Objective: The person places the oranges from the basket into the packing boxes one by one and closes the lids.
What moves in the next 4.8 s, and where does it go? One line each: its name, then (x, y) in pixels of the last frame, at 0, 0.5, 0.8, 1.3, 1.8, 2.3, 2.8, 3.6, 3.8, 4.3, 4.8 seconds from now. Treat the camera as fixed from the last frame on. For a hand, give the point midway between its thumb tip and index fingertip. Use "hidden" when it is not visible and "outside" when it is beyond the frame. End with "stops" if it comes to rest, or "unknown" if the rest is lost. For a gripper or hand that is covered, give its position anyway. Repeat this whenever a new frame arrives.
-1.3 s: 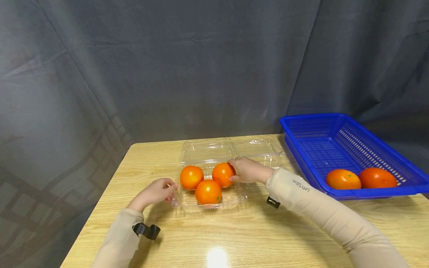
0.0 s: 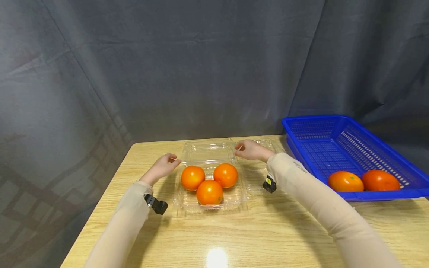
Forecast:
left hand: (179, 160) (180, 160) (180, 160) (182, 159) (182, 157) (181, 157) (181, 156) (181, 154) (180, 153) (179, 152) (177, 145)
right hand: (237, 152) (237, 151) (235, 152) (235, 152) (236, 149) (238, 147) (238, 147) (238, 145) (239, 144) (240, 141) (241, 140)

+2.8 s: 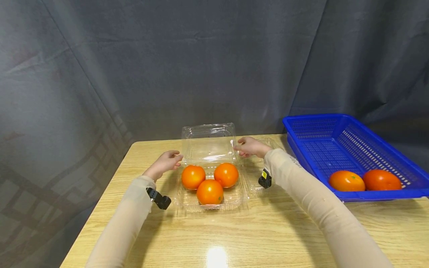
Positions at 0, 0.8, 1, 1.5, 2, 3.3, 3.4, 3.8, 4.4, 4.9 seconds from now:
clear plastic clamshell box: (210, 172) (210, 169) (210, 168) (210, 168) (209, 168) (209, 173) (209, 174) (210, 176) (210, 179) (210, 181)
left hand: (181, 155) (181, 153) (180, 152) (179, 151) (177, 144) (174, 147) (173, 148) (173, 148) (172, 155) (171, 162)
right hand: (239, 146) (238, 144) (239, 143) (241, 140) (242, 139) (246, 142) (246, 143) (247, 145) (248, 152) (249, 160)

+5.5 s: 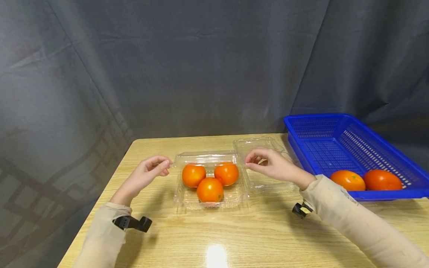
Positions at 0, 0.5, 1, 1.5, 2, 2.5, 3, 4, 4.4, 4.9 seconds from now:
left hand: (171, 165) (172, 172) (172, 178) (172, 185) (173, 192) (175, 197) (175, 198) (177, 205) stops
right hand: (250, 167) (251, 174) (250, 180) (251, 186) (251, 192) (251, 195) (252, 197) (248, 204) stops

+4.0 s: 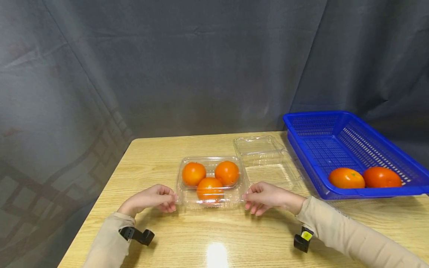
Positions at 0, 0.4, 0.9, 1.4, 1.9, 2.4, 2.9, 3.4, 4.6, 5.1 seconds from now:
clear plastic clamshell box: (211, 184) (211, 184) (210, 183) (211, 184) (211, 184) (211, 183) (211, 183) (209, 180) (205, 176) (205, 175)
round orange: (227, 173) (227, 173) (227, 173) (227, 173) (227, 173) (227, 173) (227, 173) (226, 172) (222, 166) (221, 165)
round orange: (210, 191) (210, 191) (210, 191) (210, 191) (210, 191) (210, 191) (210, 191) (207, 188) (206, 183) (205, 180)
left hand: (177, 204) (176, 206) (177, 206) (176, 206) (176, 207) (175, 207) (175, 206) (174, 201) (174, 195) (178, 177)
right hand: (247, 203) (246, 204) (246, 205) (247, 205) (246, 205) (247, 203) (247, 203) (243, 201) (240, 197) (244, 201)

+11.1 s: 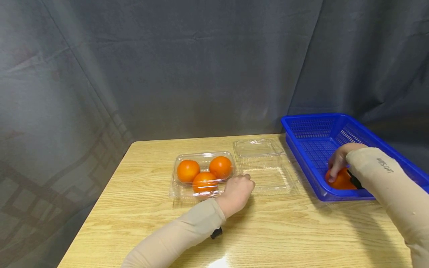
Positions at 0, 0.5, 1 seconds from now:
oval orange with green stem spot: (342, 179) (343, 178) (339, 165)
right hand: (337, 177) (338, 173) (334, 163)

